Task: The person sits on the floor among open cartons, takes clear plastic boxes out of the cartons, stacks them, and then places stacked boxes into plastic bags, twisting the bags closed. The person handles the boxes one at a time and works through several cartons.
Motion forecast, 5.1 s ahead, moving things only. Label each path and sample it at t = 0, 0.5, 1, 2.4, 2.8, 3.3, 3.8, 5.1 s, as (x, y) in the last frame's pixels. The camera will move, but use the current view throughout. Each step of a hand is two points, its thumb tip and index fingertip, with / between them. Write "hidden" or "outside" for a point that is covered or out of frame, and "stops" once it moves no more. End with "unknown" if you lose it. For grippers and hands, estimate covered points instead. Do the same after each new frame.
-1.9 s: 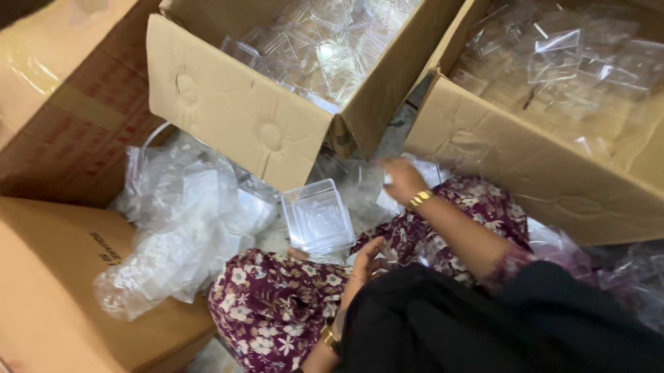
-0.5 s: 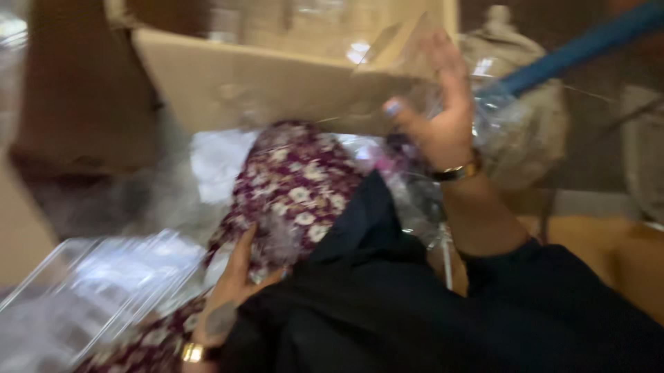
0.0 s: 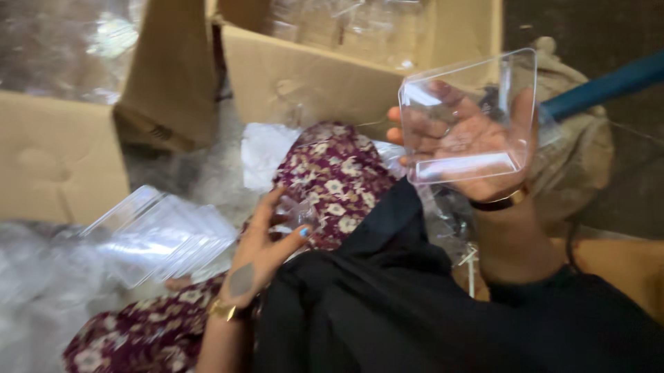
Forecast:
clear plastic box: (294, 218) (293, 241) (288, 234) (289, 179) (291, 182) (285, 191) (286, 189) (247, 212)
clear plastic lid: (469, 116) (531, 105) (510, 114) (329, 158) (326, 163) (323, 167) (313, 170) (257, 199)
left hand: (302, 234)/(282, 193) (302, 247)/(289, 215) (300, 269)/(287, 229) (311, 188)/(257, 142) (315, 192)/(259, 146) (310, 198)/(256, 151) (307, 204)/(256, 159) (229, 215)/(181, 193)
right hand: (537, 88)/(432, 85) (529, 104)/(577, 65) (492, 116)/(525, 87) (358, 145)/(304, 118) (350, 154)/(304, 124) (341, 155)/(299, 128) (335, 164)/(295, 134) (295, 226)/(279, 167)

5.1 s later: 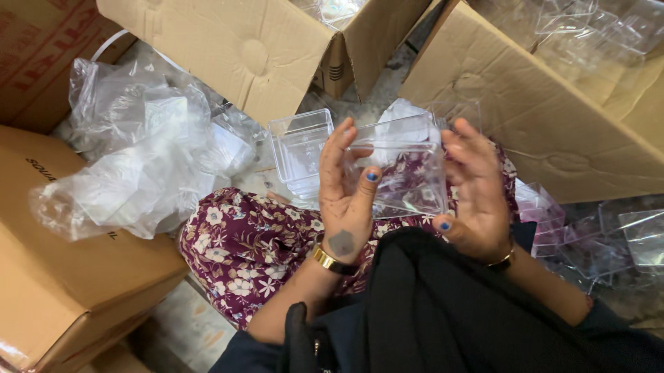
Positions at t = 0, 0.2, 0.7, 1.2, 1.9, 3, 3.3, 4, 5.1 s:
clear plastic box: (399, 178) (418, 180) (426, 178) (416, 196) (445, 207) (452, 212) (457, 216) (438, 207) (437, 204)
clear plastic lid: (415, 171) (440, 175) hidden hidden hidden hidden hidden hidden hidden
clear plastic lid: hidden hidden hidden (533, 173) (471, 207) (478, 212) (469, 213) (439, 197) (410, 208)
left hand: (382, 172)/(354, 132) (416, 214)/(376, 138) (408, 223)/(375, 125) (416, 232)/(397, 145) (443, 259)/(444, 172) (453, 266)/(456, 177) (454, 259)/(448, 175) (423, 219)/(409, 179) (414, 211)/(397, 192)
right hand: (435, 214)/(454, 153) (461, 182)/(467, 165) (497, 201)/(522, 165) (521, 204)/(523, 138) (469, 257)/(458, 187) (481, 262)/(462, 193) (480, 248)/(456, 191) (451, 227)/(467, 166) (468, 218)/(464, 146)

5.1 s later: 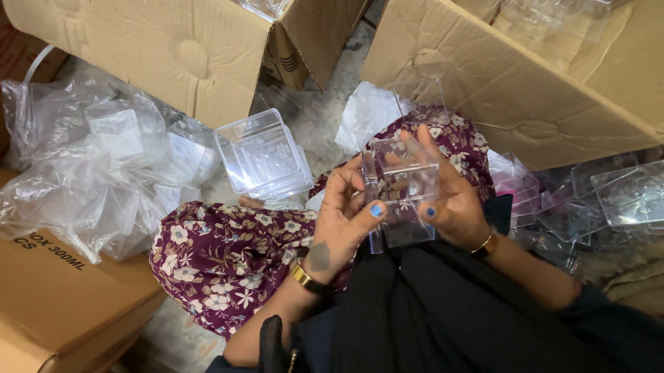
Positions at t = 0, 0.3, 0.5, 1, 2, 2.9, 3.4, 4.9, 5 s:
clear plastic box: (400, 195) (400, 197) (403, 196) (399, 202) (408, 194) (396, 173) (402, 207) (392, 237) (392, 238)
clear plastic lid: (373, 202) (373, 202) (376, 202) (368, 194) (379, 201) (377, 174) (386, 203) (370, 248) (370, 248)
left hand: (377, 205)/(359, 186) (387, 213)/(362, 185) (392, 216)/(365, 186) (383, 213)/(352, 151) (399, 216)/(377, 154) (387, 191)/(379, 136) (375, 170)/(395, 154) (386, 264)/(362, 209) (387, 265)/(362, 209)
right hand: (429, 207)/(424, 129) (423, 215)/(420, 134) (426, 213)/(421, 132) (421, 227)/(412, 143) (436, 213)/(424, 132) (412, 199)/(429, 112) (436, 252)/(423, 196) (422, 258)/(397, 177) (420, 256)/(397, 178)

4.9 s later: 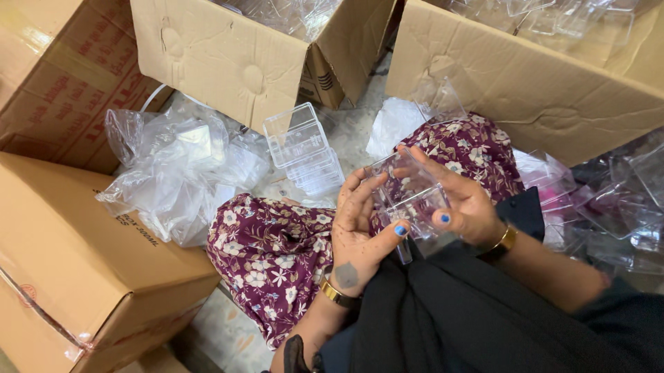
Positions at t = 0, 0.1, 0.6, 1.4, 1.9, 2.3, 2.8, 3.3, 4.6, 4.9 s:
clear plastic box: (409, 202) (408, 203) (372, 189) (378, 194) (293, 122) (290, 121) (330, 173) (359, 189) (382, 196) (380, 201)
clear plastic lid: (388, 212) (388, 213) (361, 191) (378, 198) (295, 130) (291, 127) (315, 174) (335, 192) (355, 208) (354, 209)
left hand: (404, 228)/(380, 177) (404, 227)/(380, 177) (343, 182)/(338, 152) (354, 190)/(338, 160) (275, 130)/(258, 116) (273, 134)/(248, 111) (307, 165)/(254, 139) (339, 207)/(310, 147) (365, 227)/(324, 151) (365, 225)/(328, 152)
right hand: (436, 216)/(413, 151) (434, 216)/(413, 152) (399, 235)/(399, 153) (406, 200)/(407, 140) (310, 100)/(295, 98) (311, 111)/(307, 88) (358, 207)/(374, 126) (381, 237)/(388, 179) (418, 230)/(405, 165) (416, 235)/(401, 172)

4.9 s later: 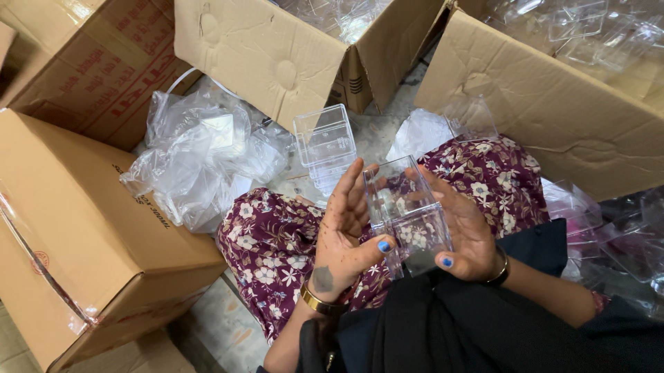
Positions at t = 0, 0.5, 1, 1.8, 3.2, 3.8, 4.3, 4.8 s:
clear plastic box: (407, 218) (404, 217) (387, 201) (376, 203) (313, 114) stops
clear plastic lid: (380, 223) (379, 222) (380, 206) (378, 213) (318, 126) stops
thin clear plastic bag: (371, 206) (371, 206) (371, 206) (371, 206) (371, 206) (374, 209) (403, 207) (424, 197)
left hand: (392, 242)/(358, 161) (389, 244)/(368, 170) (354, 201)/(357, 162) (351, 220)/(336, 169) (282, 143)/(279, 144) (363, 208)/(364, 193) (387, 214)/(391, 202) (405, 211)/(414, 211)
right hand: (439, 257)/(433, 191) (436, 255)/(420, 184) (406, 253)/(410, 179) (403, 241)/(406, 176) (385, 166)/(389, 142) (387, 207)/(375, 201) (416, 199)/(412, 181) (442, 171)/(437, 161)

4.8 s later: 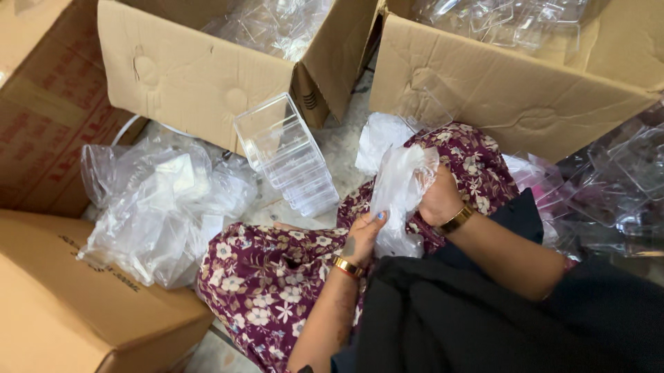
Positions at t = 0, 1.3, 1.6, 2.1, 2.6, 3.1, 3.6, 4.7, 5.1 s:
clear plastic box: (275, 135) (275, 135) (275, 135) (275, 135) (275, 135) (275, 135) (275, 135) (281, 131) (310, 135)
clear plastic lid: (282, 146) (282, 146) (282, 146) (282, 146) (282, 146) (282, 146) (282, 146) (286, 142) (314, 145)
thin clear plastic bag: (400, 195) (395, 228) (369, 238) (373, 240) (370, 218) (364, 258) (356, 215) (326, 174) (370, 156)
left hand: (386, 213)/(394, 211) (325, 223)/(335, 228) (349, 233)/(343, 236) (342, 232)/(344, 223) (309, 229)/(311, 227) (342, 278)/(335, 234) (325, 219)/(335, 212) (259, 149)/(250, 154) (274, 138)/(262, 124)
right hand: (412, 166)/(405, 158) (431, 211)/(407, 192) (371, 236)/(365, 225) (386, 219)/(380, 213) (417, 191)/(423, 179) (378, 273)/(383, 275) (385, 193)/(376, 206) (332, 117)/(313, 94) (356, 103)/(347, 98)

